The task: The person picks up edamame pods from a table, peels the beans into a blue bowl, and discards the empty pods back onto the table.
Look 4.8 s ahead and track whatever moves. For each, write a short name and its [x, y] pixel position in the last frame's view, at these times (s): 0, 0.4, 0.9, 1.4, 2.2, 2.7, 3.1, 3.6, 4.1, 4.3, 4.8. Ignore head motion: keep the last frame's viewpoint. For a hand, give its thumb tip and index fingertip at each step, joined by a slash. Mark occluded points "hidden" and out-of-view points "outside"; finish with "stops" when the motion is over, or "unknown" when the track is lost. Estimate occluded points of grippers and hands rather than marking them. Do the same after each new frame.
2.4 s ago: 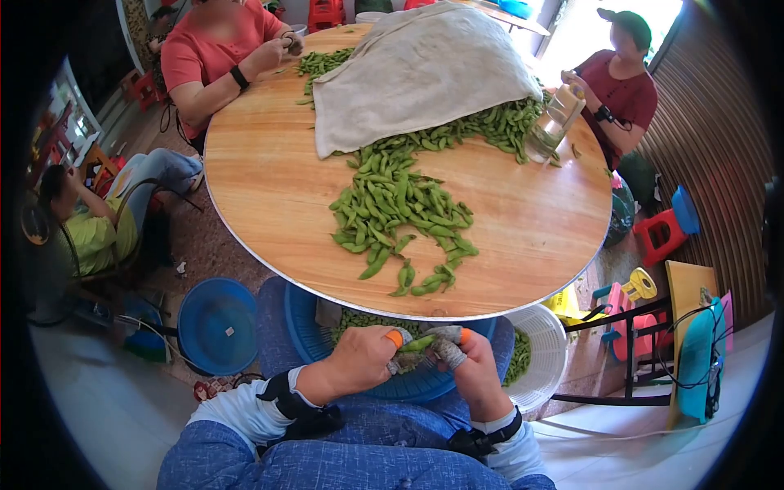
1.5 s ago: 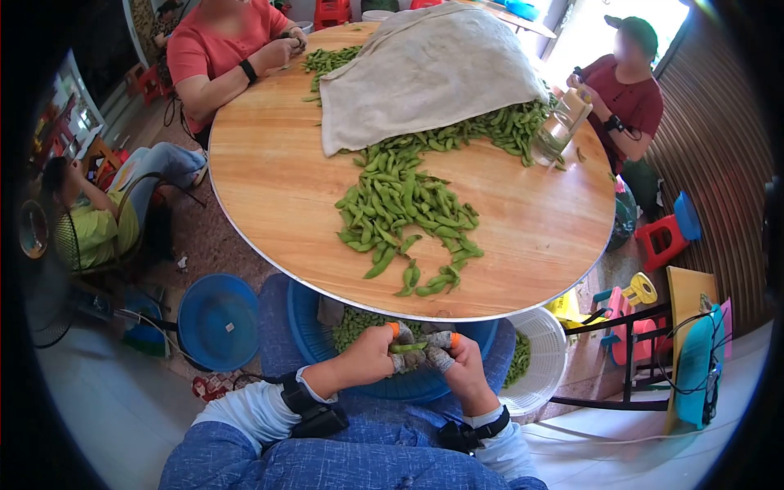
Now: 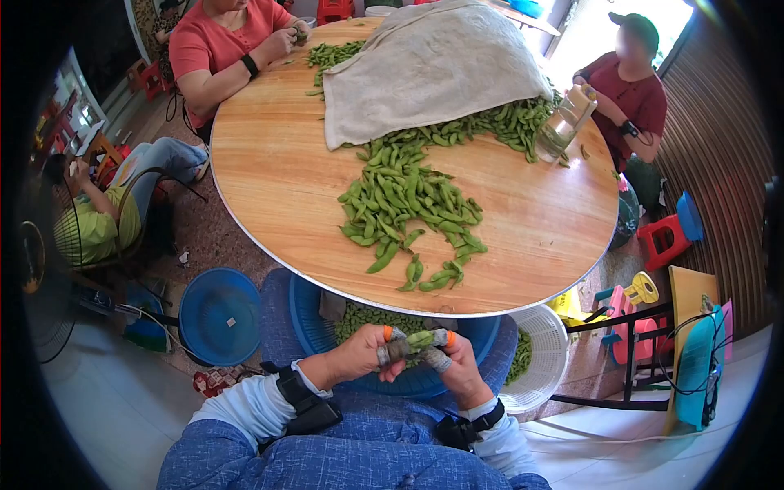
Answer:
green edamame pod: hidden hidden hidden hidden hidden hidden hidden hidden hidden [450, 234] [434, 341]
left hand: [407, 347]/[400, 364] [406, 346]/[408, 346] [404, 333]/[412, 328] [399, 328]/[403, 334] [396, 329]/[408, 327] [403, 332]/[408, 330] [399, 347]/[410, 337] [422, 344]/[431, 333] [442, 231]/[449, 226] [450, 242]/[458, 238] [428, 349]/[433, 327]
right hand: [425, 353]/[418, 343] [424, 349]/[418, 341] [419, 347]/[417, 339] [416, 351]/[412, 343] [414, 355]/[418, 347] [427, 340]/[421, 339] [446, 339]/[439, 338] [540, 365]/[537, 362] [518, 356]/[517, 350] [503, 349]/[499, 340] [445, 350]/[437, 346]

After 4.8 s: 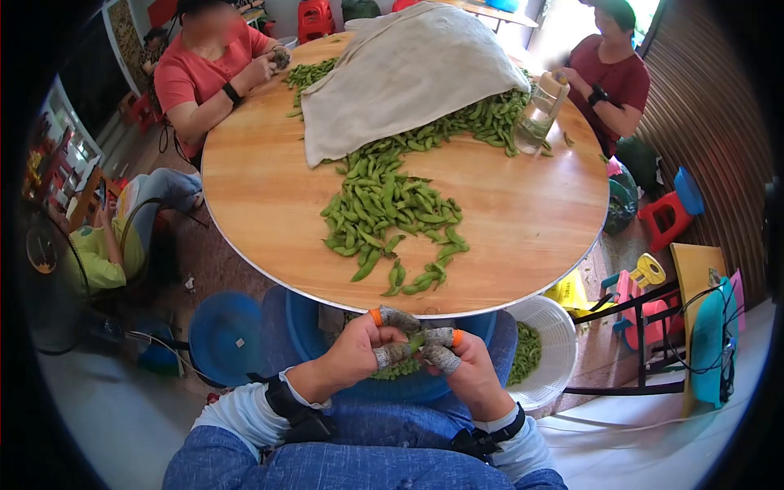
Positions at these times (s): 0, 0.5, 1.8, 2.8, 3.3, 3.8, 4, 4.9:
left hand: [409, 350]/[414, 327] [411, 359]/[414, 328] [393, 361]/[397, 346] [401, 354]/[401, 348] [409, 344]/[408, 345] [398, 349]/[405, 348] [398, 350]/[406, 346] [428, 243]/[431, 233]
right hand: [427, 350]/[419, 346] [426, 351]/[415, 340] [432, 351]/[424, 346] [427, 350]/[418, 342] [421, 356]/[417, 346] [419, 359]/[414, 350] [423, 356]/[418, 348] [517, 347]/[515, 342]

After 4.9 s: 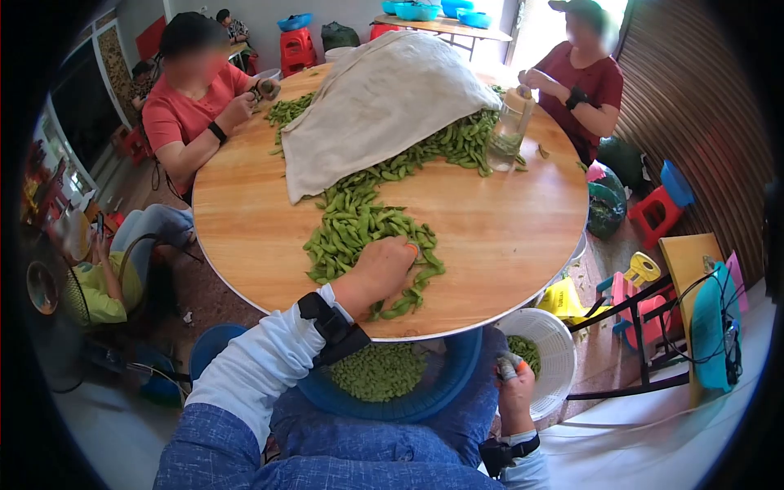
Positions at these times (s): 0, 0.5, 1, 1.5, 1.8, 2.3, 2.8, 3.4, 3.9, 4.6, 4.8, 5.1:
green edamame pod: hidden [398, 336] [402, 351] [404, 353] [406, 353] [399, 360] [489, 352] hidden hidden hidden hidden hidden
green edamame pod: hidden hidden hidden hidden hidden hidden hidden hidden [400, 322] [438, 361] [547, 344] hidden
left hand: [404, 269]/[405, 259] [389, 328]/[391, 329] [393, 353]/[396, 345] [396, 357]/[397, 351] [382, 370]/[392, 353] [391, 362]/[396, 362] [379, 385]/[385, 368] [425, 246]/[430, 240] [400, 330]/[402, 301] [419, 355]/[423, 335] [420, 294]/[422, 286] [428, 261]/[427, 248]
right hand: [502, 361]/[500, 357] [418, 351]/[409, 340] [413, 357]/[404, 352] [408, 360]/[401, 351] [410, 358]/[404, 348] [406, 370]/[401, 359] [491, 353]/[491, 348] [504, 366]/[503, 361] [438, 343]/[428, 329] [452, 356]/[448, 344] [554, 357]/[552, 352] [535, 367]/[533, 361]

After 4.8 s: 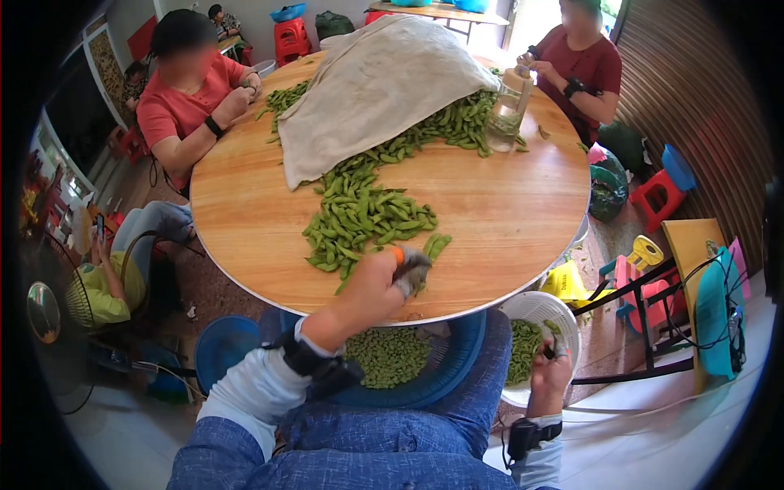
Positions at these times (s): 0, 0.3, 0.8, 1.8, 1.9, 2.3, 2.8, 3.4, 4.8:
green edamame pod: [429, 245] [437, 237] [399, 226] [407, 348] [405, 347] [406, 341] [407, 348] [399, 348] [367, 350]
left hand: [421, 276]/[424, 268] [429, 242]/[428, 230] [401, 232]/[406, 222] [398, 355]/[404, 339] [400, 357]/[404, 344] [393, 359]/[394, 343] [376, 365]/[384, 353] [395, 364]/[399, 353] [362, 353]/[368, 355]
right hand: [559, 340]/[557, 335] [540, 350]/[538, 344] [479, 333]/[477, 317] [420, 353]/[414, 337] [421, 352]/[415, 336] [425, 349]/[417, 342] [422, 351]/[414, 349] [413, 348]/[405, 343] [377, 360]/[375, 354]

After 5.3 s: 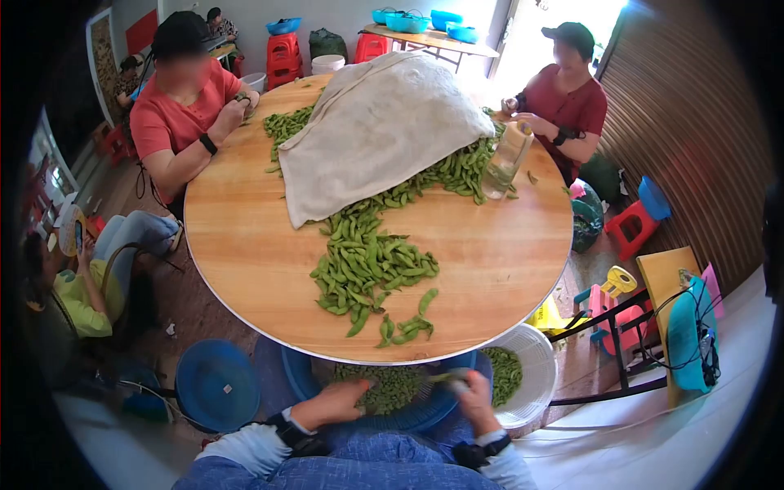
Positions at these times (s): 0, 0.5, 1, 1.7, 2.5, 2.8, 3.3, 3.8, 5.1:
green edamame pod: [428, 300] hidden hidden [430, 384] [419, 399] [420, 402] [412, 395] [400, 390] [394, 382]
left hand: [366, 403]/[371, 391] [421, 311]/[448, 305] [415, 309]/[415, 298] [423, 388]/[422, 384] [413, 406]/[417, 403] [416, 407]/[422, 404] [403, 407]/[397, 395] [384, 382]/[397, 396] [387, 398]/[385, 380]
right hand: [452, 383]/[449, 381] [506, 388]/[504, 386] [482, 382]/[478, 380] [447, 383]/[437, 375] [430, 400]/[424, 400] [429, 402]/[423, 397] [426, 396]/[418, 394] [416, 395]/[405, 387] [402, 392]/[395, 385]

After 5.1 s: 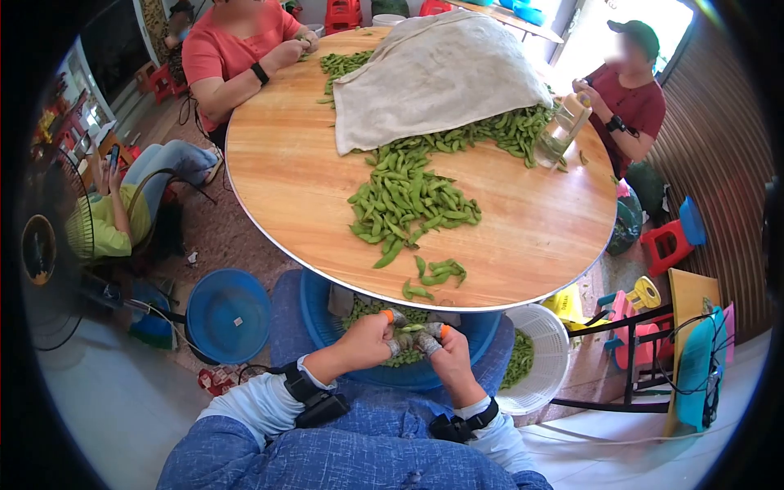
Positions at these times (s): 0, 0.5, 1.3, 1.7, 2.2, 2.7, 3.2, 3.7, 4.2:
green edamame pod: hidden hidden hidden hidden [473, 249] [454, 326] [456, 330] [449, 335] [445, 336]
left hand: [402, 343]/[404, 324] [397, 334]/[404, 323] [395, 344]/[406, 334] [416, 328]/[431, 317] [463, 254]/[463, 246] [446, 331]/[443, 331] [449, 339]/[446, 334] [439, 345]/[442, 336] [429, 349]/[428, 336]
right hand: [419, 340]/[413, 331] [423, 339]/[419, 331] [432, 346]/[428, 337] [536, 370]/[534, 370] [499, 345]/[500, 333] [465, 336]/[457, 326] [467, 341]/[457, 332] [456, 343]/[451, 333] [455, 340]/[448, 328]

